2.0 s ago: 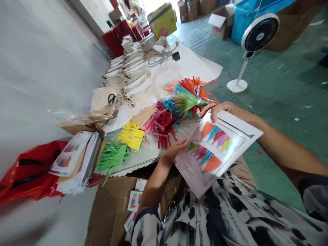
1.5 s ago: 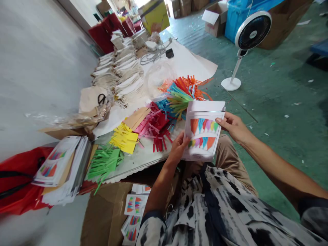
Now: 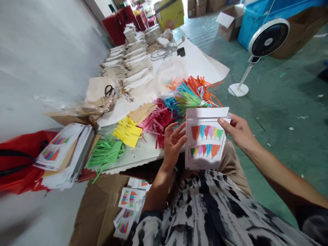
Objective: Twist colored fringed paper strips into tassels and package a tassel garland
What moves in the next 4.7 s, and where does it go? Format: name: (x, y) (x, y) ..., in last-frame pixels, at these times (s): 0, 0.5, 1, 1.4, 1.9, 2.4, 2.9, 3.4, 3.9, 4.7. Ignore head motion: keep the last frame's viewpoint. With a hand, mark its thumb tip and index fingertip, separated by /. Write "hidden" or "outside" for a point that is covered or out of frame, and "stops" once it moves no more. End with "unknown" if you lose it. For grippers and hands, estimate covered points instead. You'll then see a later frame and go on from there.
printed tassel garland pouch: (206, 139) (204, 136) (209, 141) (206, 164) (208, 167) (206, 165) (207, 167) (207, 166) (208, 167) (217, 168)
left hand: (188, 137)/(180, 126) (189, 131)/(182, 130) (188, 134)/(182, 125) (190, 146)/(188, 142) (190, 150)/(188, 149) (190, 146)/(185, 142) (191, 146)/(191, 143) (195, 145)/(197, 141) (200, 146)/(201, 144) (211, 154)/(209, 146)
right hand: (216, 120)/(213, 118) (225, 127)/(226, 115) (226, 131)/(227, 120) (225, 147)/(223, 146) (230, 154)/(230, 155) (227, 151)/(227, 133) (227, 150)/(225, 147) (224, 148)/(215, 143) (222, 150)/(216, 147) (230, 159)/(225, 154)

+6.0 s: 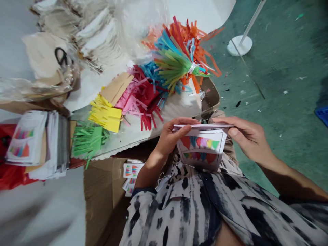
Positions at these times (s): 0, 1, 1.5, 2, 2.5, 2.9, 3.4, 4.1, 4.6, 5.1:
printed tassel garland pouch: (202, 147) (193, 129) (192, 132) (193, 135) (193, 132) (193, 133) (192, 132) (198, 111) (159, 101) (157, 115)
multicolored paper tassel bundle: (180, 61) (180, 61) (180, 61) (180, 61) (180, 61) (180, 61) (180, 61) (180, 61) (180, 61) (174, 62)
left hand: (192, 125)/(195, 122) (192, 102)/(192, 103) (193, 95)/(196, 96) (192, 99)/(194, 106) (188, 96)/(187, 99) (184, 96)/(186, 103) (187, 100)/(188, 95) (181, 102)/(178, 87) (183, 117)/(180, 74) (187, 115)/(177, 87)
right hand: (222, 130)/(214, 121) (211, 103)/(209, 103) (207, 97)/(206, 98) (214, 101)/(201, 105) (218, 104)/(202, 104) (218, 105)/(203, 105) (212, 100)/(206, 99) (223, 75)/(222, 83) (184, 116)/(186, 116) (187, 75)/(192, 65)

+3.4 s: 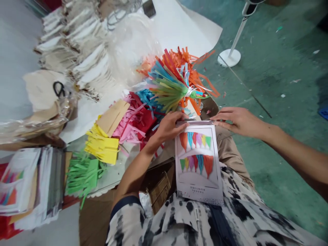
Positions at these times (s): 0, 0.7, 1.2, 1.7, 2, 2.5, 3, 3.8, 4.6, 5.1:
printed tassel garland pouch: (198, 161) (203, 145) (158, 134) (157, 145) (157, 146) (149, 148) (157, 147) (164, 144) (168, 147) (159, 162)
multicolored paper tassel bundle: (176, 85) (176, 85) (176, 85) (170, 89) (183, 79) (174, 142) (197, 128) (198, 120) (202, 134) (192, 162)
left hand: (188, 125)/(188, 118) (183, 140)/(177, 118) (186, 147)/(178, 106) (190, 142)/(176, 116) (185, 138)/(176, 120) (184, 146)/(179, 146) (184, 139)/(182, 128) (193, 133)/(186, 123) (184, 162)/(186, 160) (179, 168)/(180, 163)
right hand: (215, 124)/(208, 121) (226, 108)/(225, 113) (187, 145)/(189, 145) (185, 99)/(189, 89) (193, 95)/(197, 87) (197, 147)/(185, 136) (206, 138)/(202, 126) (203, 136)/(200, 130) (199, 148)/(196, 151) (198, 167)/(191, 158)

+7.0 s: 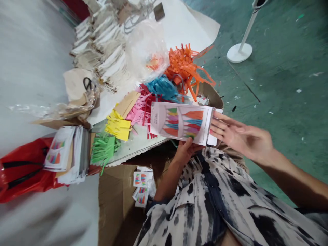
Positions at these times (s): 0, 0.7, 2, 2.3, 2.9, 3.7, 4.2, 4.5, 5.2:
printed tassel garland pouch: (184, 123) (189, 117) (203, 133) (212, 141) (210, 145) stops
left hand: (195, 137)/(195, 133) (199, 128)/(207, 127) (187, 130)/(180, 121) (193, 136)/(190, 136) (197, 129)/(194, 122) (210, 137)/(200, 135) (195, 135)/(195, 127) (197, 134)/(196, 129) (203, 135)/(201, 130)
right hand: (229, 128)/(210, 119) (225, 127)/(230, 107) (225, 119)/(224, 112) (223, 130)/(230, 131) (222, 133)/(225, 124) (224, 137)/(221, 128) (225, 134)/(218, 126) (221, 132)/(218, 127) (218, 134)/(218, 128)

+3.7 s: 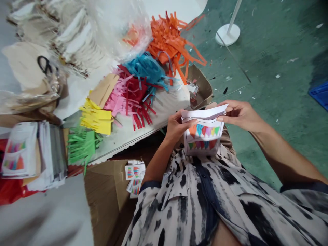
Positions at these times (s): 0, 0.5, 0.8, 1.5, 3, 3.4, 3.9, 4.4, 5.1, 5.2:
printed tassel garland pouch: (203, 132) (202, 133) (200, 133) (201, 131) (201, 140) (200, 142) (201, 141) (205, 142) (208, 135) (207, 134)
left hand: (202, 122)/(191, 121) (186, 121)/(185, 113) (188, 120)/(187, 115) (195, 120)/(193, 115) (190, 120)/(190, 112) (193, 130)/(193, 122) (191, 121)/(195, 121) (193, 118)/(196, 121) (191, 113)/(194, 117) (191, 114)/(193, 117)
right hand: (216, 121)/(213, 112) (217, 118)/(210, 110) (213, 116)/(210, 111) (210, 118)/(210, 112) (207, 116)/(201, 103) (212, 126)/(204, 119) (209, 122)/(201, 119) (215, 123)/(203, 120) (215, 122)/(212, 114) (217, 123)/(210, 112)

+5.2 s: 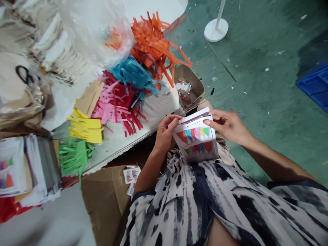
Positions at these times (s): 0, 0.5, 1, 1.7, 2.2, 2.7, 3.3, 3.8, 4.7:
printed tassel garland pouch: (196, 137) (195, 139) (195, 138) (198, 140) (197, 138) (195, 141) (195, 141) (193, 138) (188, 144)
left hand: (179, 118)/(182, 120) (177, 124)/(184, 121) (178, 121)/(183, 124) (195, 126)/(201, 118) (197, 118)/(201, 115) (205, 118)/(208, 119) (203, 121)/(209, 119) (176, 129)/(181, 120) (179, 136)/(180, 133)
right hand: (204, 126)/(198, 115) (205, 124)/(198, 111) (207, 123)/(201, 111) (208, 124)/(200, 112) (208, 124)/(203, 105) (207, 126)/(205, 103) (206, 126)/(202, 106) (211, 124)/(205, 114) (205, 130)/(197, 122)

